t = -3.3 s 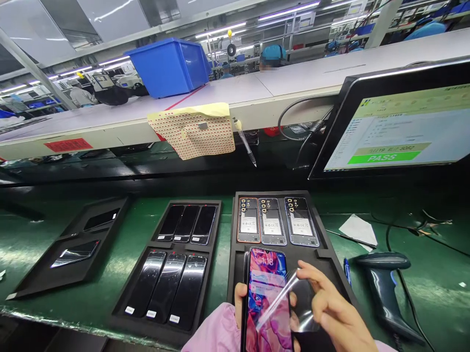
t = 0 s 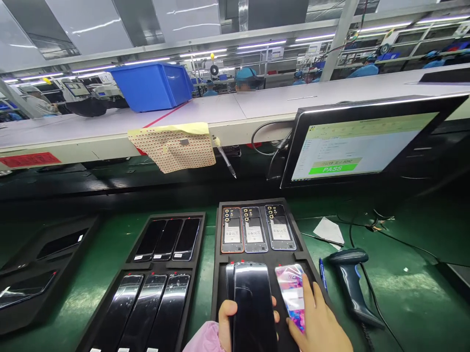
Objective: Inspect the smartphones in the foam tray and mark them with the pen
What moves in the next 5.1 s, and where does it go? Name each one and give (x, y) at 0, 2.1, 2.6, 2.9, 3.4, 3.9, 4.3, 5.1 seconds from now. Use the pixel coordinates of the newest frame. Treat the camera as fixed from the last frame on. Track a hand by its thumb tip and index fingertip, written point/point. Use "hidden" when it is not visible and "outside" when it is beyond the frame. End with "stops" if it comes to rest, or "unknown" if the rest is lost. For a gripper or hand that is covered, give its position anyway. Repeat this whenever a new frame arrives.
smartphone with colorful wallpaper: (294, 299) (315, 304) stops
black Blackview smartphone: (254, 308) (260, 320) (251, 314) (251, 318) (252, 318) (251, 321) (251, 321) (276, 306)
black Blackview smartphone: (231, 288) hidden (230, 295) (230, 297) (230, 299) (229, 301) (229, 301) (244, 304)
right hand: (299, 315)/(304, 278) (264, 274)/(265, 284) (278, 270)/(281, 276) (279, 267)/(281, 275) (281, 265)/(283, 277) (280, 267)/(282, 278) (281, 266)/(279, 274) (289, 281)/(291, 295)

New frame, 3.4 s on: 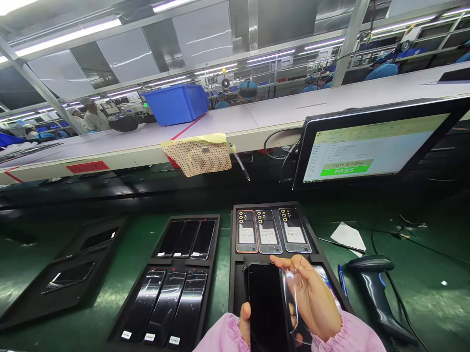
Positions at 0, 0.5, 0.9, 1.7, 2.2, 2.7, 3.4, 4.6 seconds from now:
black Blackview smartphone: (267, 309) (265, 311) (263, 310) (296, 304) (288, 295) hidden hidden hidden
black Blackview smartphone: (246, 292) (245, 293) (246, 294) (259, 298) (255, 292) (272, 305) (268, 305) (271, 311)
left hand: (245, 303)/(288, 305) (245, 305)/(286, 302) (245, 307)/(291, 313) (251, 278)/(274, 278) (239, 272)/(263, 271) (254, 278)/(297, 314) (249, 275)/(291, 305) (251, 276)/(291, 297)
right hand: (295, 261)/(297, 271) (294, 262)/(296, 272) (295, 260)/(293, 269) (303, 278)/(306, 293) (288, 295)/(289, 291) (279, 270)/(273, 256) (296, 281)/(300, 296) (292, 264)/(290, 274)

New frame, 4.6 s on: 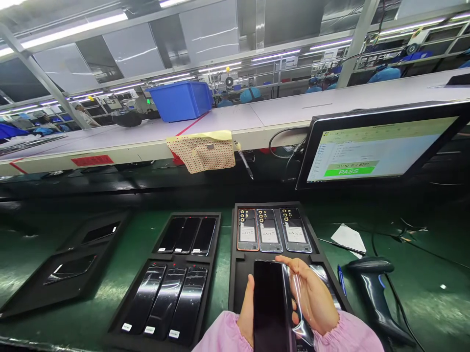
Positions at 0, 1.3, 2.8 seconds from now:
left hand: (252, 273)/(291, 294) (249, 270)/(292, 311) (246, 271)/(282, 290)
right hand: (293, 262)/(291, 271) (299, 270)/(281, 258) (301, 299)/(292, 274)

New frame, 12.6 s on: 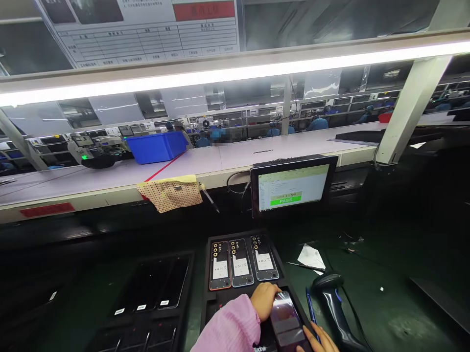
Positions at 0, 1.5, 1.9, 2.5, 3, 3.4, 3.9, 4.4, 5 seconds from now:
orange-edged smartphone with label: (220, 265) (220, 265) (220, 265) (220, 265) (221, 261) (226, 255) (220, 247) (230, 253) (230, 253)
blue-edged smartphone with label: (240, 262) (240, 262) (240, 262) (240, 262) (240, 262) (243, 263) (248, 258) (256, 248) (256, 245)
left hand: (277, 295)/(284, 295) (219, 286)/(211, 282) (221, 277)/(212, 263) (221, 250)/(212, 242) (214, 243)/(218, 246) (227, 250)/(225, 245) (216, 247)/(217, 246) (225, 252)/(225, 246) (226, 251)/(228, 245)

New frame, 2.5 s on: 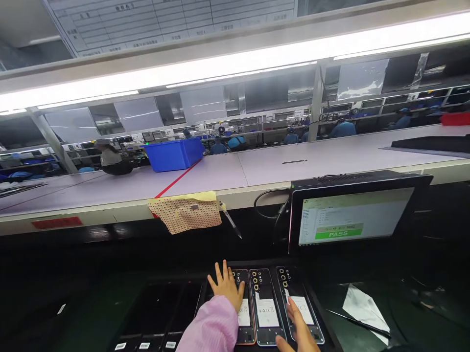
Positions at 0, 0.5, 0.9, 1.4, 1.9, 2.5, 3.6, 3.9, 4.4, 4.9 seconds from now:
orange-edged smartphone with label: (244, 308) (243, 302) (251, 300) (243, 286) (256, 295) (257, 297) (256, 295) (257, 296) (257, 296) (248, 299)
blue-edged smartphone with label: (266, 306) (266, 306) (270, 306) (277, 298) (287, 286) (288, 283) (289, 283) (289, 284) (290, 285) (263, 302)
left hand: (241, 281)/(230, 267) (232, 269)/(237, 274) (250, 286)/(246, 276) (236, 280)/(237, 276) (247, 288)/(246, 277) (248, 287)/(251, 277) (250, 296)/(250, 282) (250, 295)/(251, 284) (244, 282)/(253, 283) (254, 287)/(253, 281)

